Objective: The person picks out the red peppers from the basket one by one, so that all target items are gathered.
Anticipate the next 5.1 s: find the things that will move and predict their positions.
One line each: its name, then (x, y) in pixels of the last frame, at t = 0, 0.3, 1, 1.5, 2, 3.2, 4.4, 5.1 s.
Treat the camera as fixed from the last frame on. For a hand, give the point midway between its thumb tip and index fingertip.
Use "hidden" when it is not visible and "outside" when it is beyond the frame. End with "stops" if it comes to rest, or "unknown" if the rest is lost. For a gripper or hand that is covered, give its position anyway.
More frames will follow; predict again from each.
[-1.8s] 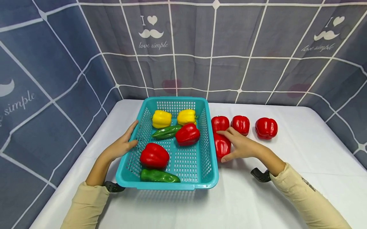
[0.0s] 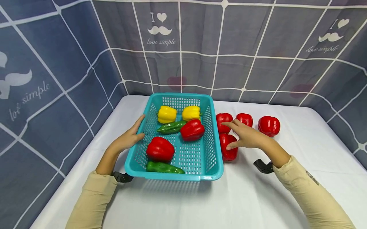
red bell pepper: (161, 149) (161, 149) (161, 149) (161, 149) (160, 151) (191, 126) (255, 140) (253, 142)
right hand: (223, 137) (212, 121) (173, 115) (160, 139) (160, 150) (192, 125) (256, 142) (253, 143)

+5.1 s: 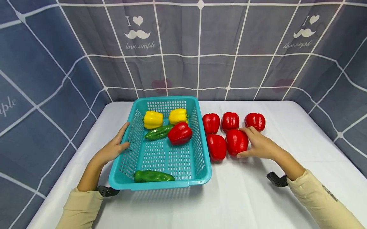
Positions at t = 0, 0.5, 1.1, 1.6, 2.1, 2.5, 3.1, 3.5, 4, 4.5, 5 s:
red bell pepper: (180, 134) (180, 134) (180, 134) (180, 134) (178, 134) (172, 134) (164, 142) (158, 148) (152, 155) stops
right hand: (238, 143) (237, 145) (237, 144) (221, 132) (181, 134) (173, 138) (166, 144) (161, 150) (155, 155) (151, 155) (151, 153)

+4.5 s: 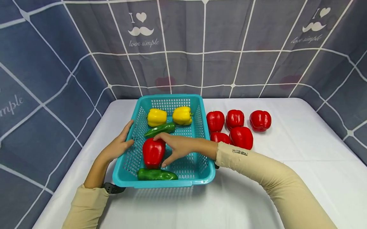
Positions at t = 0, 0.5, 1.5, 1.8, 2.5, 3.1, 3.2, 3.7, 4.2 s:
red bell pepper: (154, 153) (155, 152) (152, 151) (155, 150) (157, 152) (161, 147) (161, 149) (163, 152) (166, 154)
right hand: (155, 153) (155, 151) (156, 154) (156, 156) (158, 153) (159, 148) (161, 150) (162, 152) (164, 154)

